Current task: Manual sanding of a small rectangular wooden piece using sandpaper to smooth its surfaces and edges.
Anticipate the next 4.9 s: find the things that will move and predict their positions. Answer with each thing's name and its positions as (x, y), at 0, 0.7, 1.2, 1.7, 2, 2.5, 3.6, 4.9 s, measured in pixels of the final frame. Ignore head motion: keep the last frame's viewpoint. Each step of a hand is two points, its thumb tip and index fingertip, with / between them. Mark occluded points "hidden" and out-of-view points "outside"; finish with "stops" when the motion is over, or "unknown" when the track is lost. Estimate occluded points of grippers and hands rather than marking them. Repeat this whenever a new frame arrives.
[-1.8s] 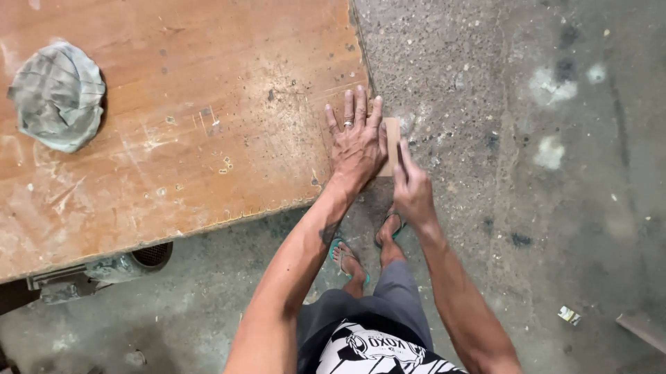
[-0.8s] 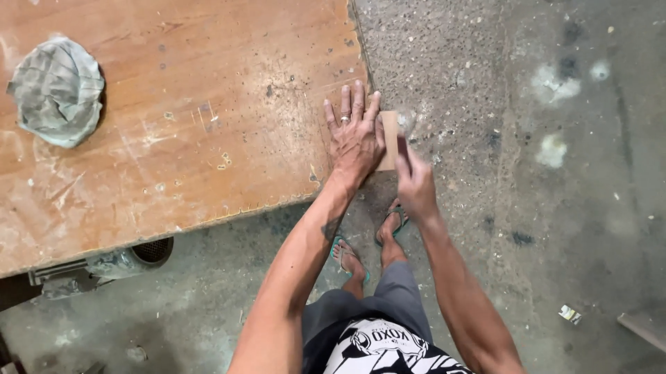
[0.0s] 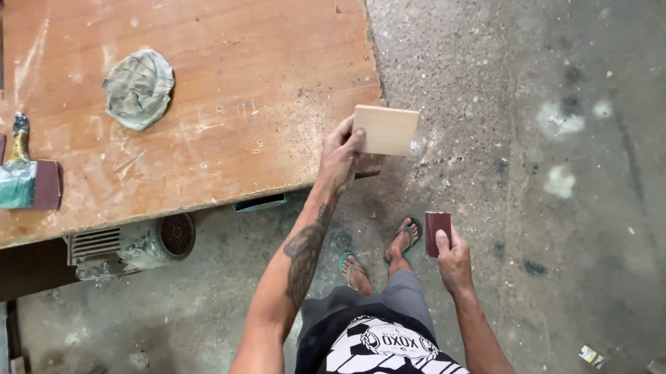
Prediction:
small rectangular wooden piece: (385, 131) (377, 177) (370, 192) (351, 147) (347, 136) (350, 136) (348, 131) (352, 135)
folded maroon sandpaper: (437, 233) (425, 190) (419, 202) (409, 192) (387, 160) (381, 144) (370, 147) (376, 140)
left hand: (361, 130)/(359, 111) (368, 203)/(351, 184) (320, 201)/(327, 183) (330, 142)/(335, 133) (329, 147)/(324, 130) (337, 144)/(336, 121) (335, 141)/(334, 118) (342, 122)/(343, 101)
right hand: (441, 230)/(432, 225) (428, 182)/(428, 165) (418, 190)/(419, 180) (408, 189)/(409, 184) (396, 169)/(387, 165) (385, 165)/(362, 140) (379, 170)/(349, 151) (379, 161)/(351, 145)

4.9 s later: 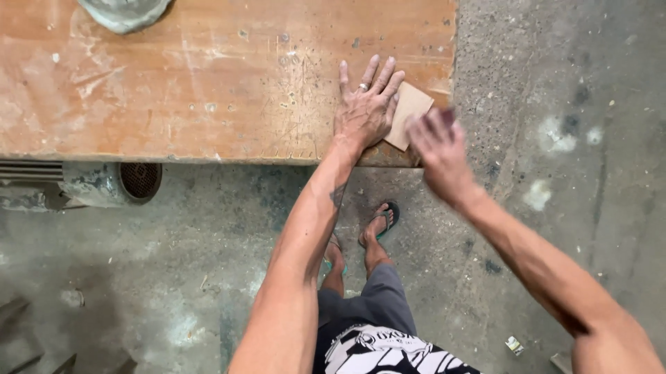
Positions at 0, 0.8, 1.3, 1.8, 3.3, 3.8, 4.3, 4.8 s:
folded maroon sandpaper: (435, 131) (432, 134) (439, 120) (437, 119) (444, 109) (434, 123) (429, 128) (449, 101)
right hand: (429, 154)/(404, 129) (433, 160)/(402, 130) (445, 152)/(405, 120) (439, 148)/(407, 120) (447, 138)/(414, 104) (440, 144)/(405, 114) (420, 154)/(402, 122) (435, 128)/(420, 97)

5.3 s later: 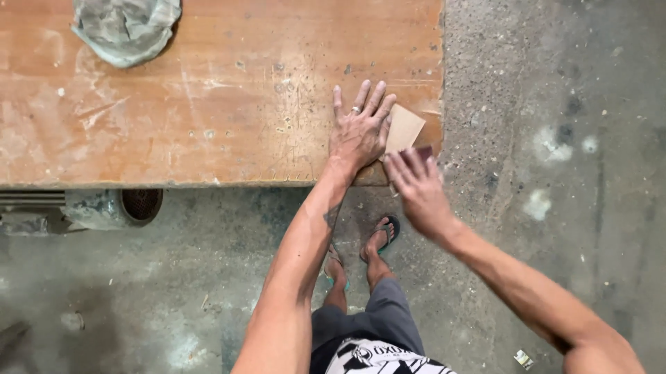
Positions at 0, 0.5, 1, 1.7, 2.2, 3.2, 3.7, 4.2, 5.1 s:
small rectangular wooden piece: (401, 133) (395, 137) (393, 134) (394, 134) (424, 175) (425, 261) (412, 213) (425, 133) (414, 140)
folded maroon sandpaper: (410, 165) (433, 134) (431, 130) (430, 215) (430, 271) (450, 326) (467, 293) (474, 186) (434, 159)
left hand: (389, 118)/(394, 97) (389, 118)/(394, 97) (388, 118)/(393, 97) (394, 124)/(384, 96) (381, 164)/(381, 147) (398, 255)/(396, 224) (381, 203)/(382, 186) (406, 130)/(408, 115) (394, 171)/(402, 156)
right hand: (415, 174)/(390, 150) (419, 159)/(401, 132) (420, 154)/(404, 127) (401, 264)/(388, 232) (439, 286)/(445, 252) (469, 276)/(450, 290) (486, 257)/(460, 253) (464, 194)/(471, 184) (401, 155)/(421, 137)

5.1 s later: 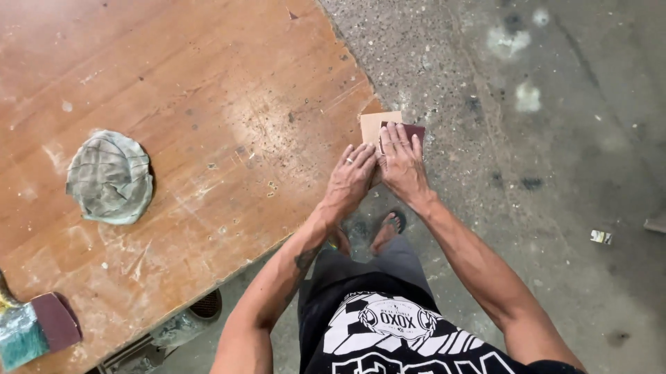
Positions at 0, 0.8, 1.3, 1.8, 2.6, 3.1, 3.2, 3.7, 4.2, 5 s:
folded maroon sandpaper: (403, 140) (396, 127) (396, 141) (398, 136) (399, 120) (407, 142) (403, 119) (410, 144) (410, 120) (413, 151)
left hand: (379, 168)/(377, 152) (375, 174)/(365, 115) stops
right hand: (376, 153)/(382, 129) (367, 139)/(377, 115) (367, 151)/(374, 123) (369, 150)/(378, 123) (372, 135)/(379, 110) (376, 151)/(383, 125) (375, 134)/(382, 110) (379, 151)/(387, 126) (377, 139)/(387, 112) (383, 160)/(391, 133)

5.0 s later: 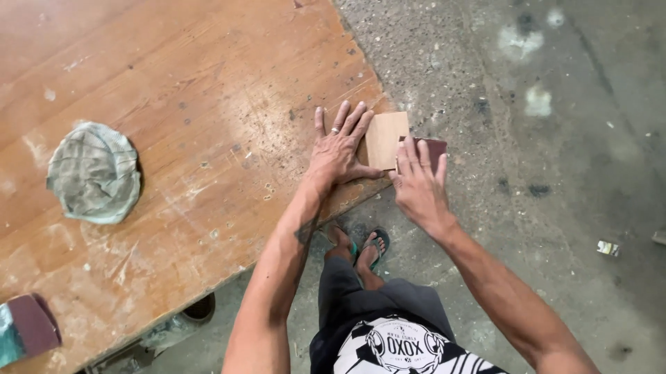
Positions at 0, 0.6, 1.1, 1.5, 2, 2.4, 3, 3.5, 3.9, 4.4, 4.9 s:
folded maroon sandpaper: (423, 157) (421, 136) (429, 185) (435, 218) (410, 184) (410, 171) (406, 161) (411, 140) (408, 156) (410, 142) (410, 150)
left hand: (383, 176)/(373, 112) (382, 176)/(372, 112) (382, 176)/(373, 110) (384, 168)/(380, 108) (379, 131)/(370, 105) stops
right hand: (389, 166)/(400, 137) (387, 158)/(397, 127) (415, 207)/(416, 186) (456, 198)/(442, 198) (398, 156)/(417, 163) (396, 141)/(419, 144) (395, 130)/(422, 131) (397, 122)/(423, 125) stops

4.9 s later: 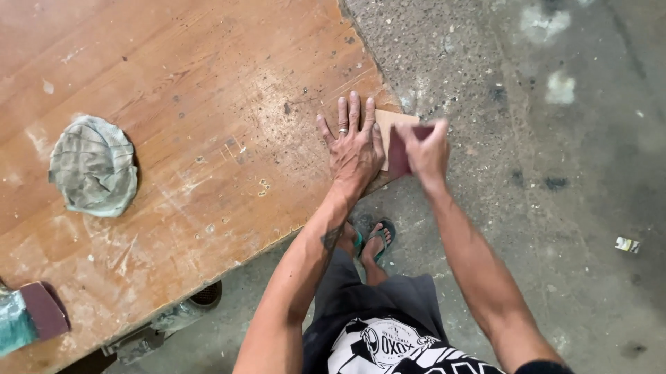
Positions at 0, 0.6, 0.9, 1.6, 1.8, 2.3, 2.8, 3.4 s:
folded maroon sandpaper: (409, 150) (408, 162) (403, 170) (402, 181) (416, 137) (421, 185) (419, 151) (403, 204)
right hand: (391, 123)/(421, 128) (392, 136)/(421, 138) (395, 139)/(422, 143) (392, 151)/(418, 154) (399, 119)/(427, 122) (400, 161)/(425, 161) (406, 131)/(433, 132) (389, 186)/(415, 182)

